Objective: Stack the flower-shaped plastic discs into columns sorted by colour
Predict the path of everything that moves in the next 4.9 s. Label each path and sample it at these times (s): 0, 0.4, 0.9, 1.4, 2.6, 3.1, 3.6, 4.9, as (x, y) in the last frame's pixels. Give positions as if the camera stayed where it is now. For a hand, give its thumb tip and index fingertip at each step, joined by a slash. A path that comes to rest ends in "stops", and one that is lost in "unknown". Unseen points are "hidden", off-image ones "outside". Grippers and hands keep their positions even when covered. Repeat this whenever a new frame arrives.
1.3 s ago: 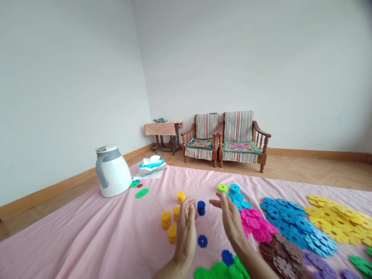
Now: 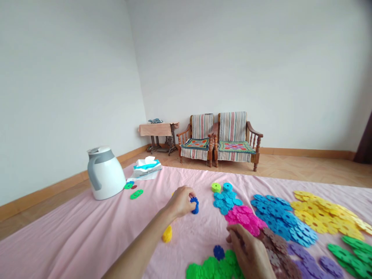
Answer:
dark blue flower disc: (219, 252) (219, 252) (219, 252) (217, 249) (194, 201) stops
left hand: (193, 203)/(195, 200) (193, 205)/(196, 202) (209, 249)/(219, 242) (217, 259)/(222, 249) (189, 196)/(190, 195) unknown
right hand: (231, 232)/(227, 233) (230, 234)/(226, 235) (234, 231)/(229, 230) (233, 232)/(230, 233) (231, 231)/(228, 234) (218, 218)/(212, 209) (207, 217)/(201, 203) (205, 222)/(200, 205)

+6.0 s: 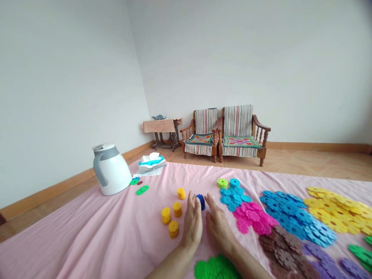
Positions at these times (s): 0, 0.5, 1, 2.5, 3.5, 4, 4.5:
left hand: (199, 201)/(193, 191) (200, 205)/(192, 189) (199, 204)/(192, 187) (200, 210)/(197, 197) (199, 209)/(196, 196) (201, 226)/(197, 202) (200, 223)/(197, 200)
right hand: (210, 215)/(206, 197) (209, 205)/(204, 186) (207, 203)/(202, 185) (212, 207)/(202, 196) (212, 208)/(203, 197) (212, 210)/(204, 209) (213, 209)/(204, 203)

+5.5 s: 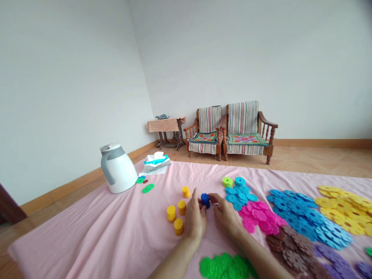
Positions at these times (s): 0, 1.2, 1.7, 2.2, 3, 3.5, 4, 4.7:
left hand: (202, 208)/(198, 189) (205, 202)/(206, 197) (202, 217)/(201, 198) (202, 218)/(204, 200) (221, 237)/(234, 238) outside/(260, 262) (252, 262)/(261, 262) outside/(224, 278)
right hand: (218, 207)/(208, 196) (218, 206)/(207, 197) (218, 206)/(208, 202) (218, 206)/(208, 203) (242, 219)/(231, 216) unknown

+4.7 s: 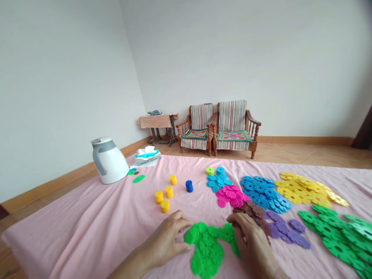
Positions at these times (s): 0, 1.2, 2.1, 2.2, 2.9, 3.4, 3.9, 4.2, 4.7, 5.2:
green flower disc: (189, 237) (185, 202) (185, 203) (185, 203) (185, 203) hidden hidden hidden hidden hidden
green flower disc: hidden hidden hidden hidden (194, 235) (185, 202) stops
left hand: (190, 248)/(196, 237) (184, 206)/(189, 202) (185, 206)/(189, 203) (186, 207)/(189, 205) (192, 249)/(199, 237) (181, 207)/(187, 203) (183, 207)/(188, 204) (189, 213)/(193, 208) (198, 247)/(202, 235) (193, 248)/(195, 231)

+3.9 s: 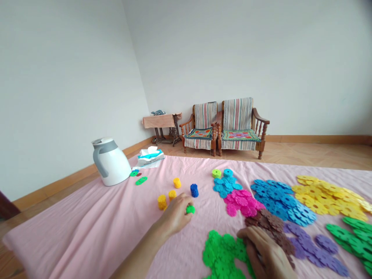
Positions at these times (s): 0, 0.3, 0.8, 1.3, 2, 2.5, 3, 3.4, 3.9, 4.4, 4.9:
green flower disc: hidden hidden (208, 251) (203, 252) (190, 206) (190, 208) (190, 208) (191, 209) (191, 209) hidden hidden
green flower disc: hidden hidden hidden hidden hidden hidden hidden (210, 246) (210, 245) (190, 206) (190, 208)
left hand: (188, 214)/(193, 211) (195, 221)/(200, 216) (206, 265)/(210, 250) (200, 265)/(203, 245) (187, 211)/(193, 206) (188, 213)/(193, 212) (188, 213)/(194, 208) (211, 263)/(214, 245) (208, 260)/(213, 246) (186, 210)/(191, 205) (189, 211)/(194, 206)

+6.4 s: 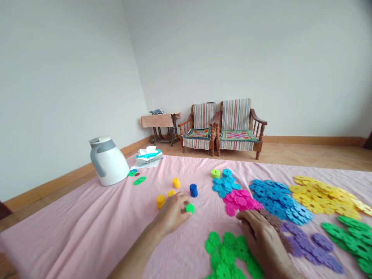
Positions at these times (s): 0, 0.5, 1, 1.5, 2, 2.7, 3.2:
green flower disc: (213, 238) (213, 238) (213, 238) (212, 239) (192, 206) stops
left hand: (188, 213)/(191, 209) (188, 212)/(190, 210) (217, 254)/(218, 234) (212, 254)/(218, 240) (191, 213)/(195, 208) (188, 211)/(190, 209) (192, 216)/(196, 210)

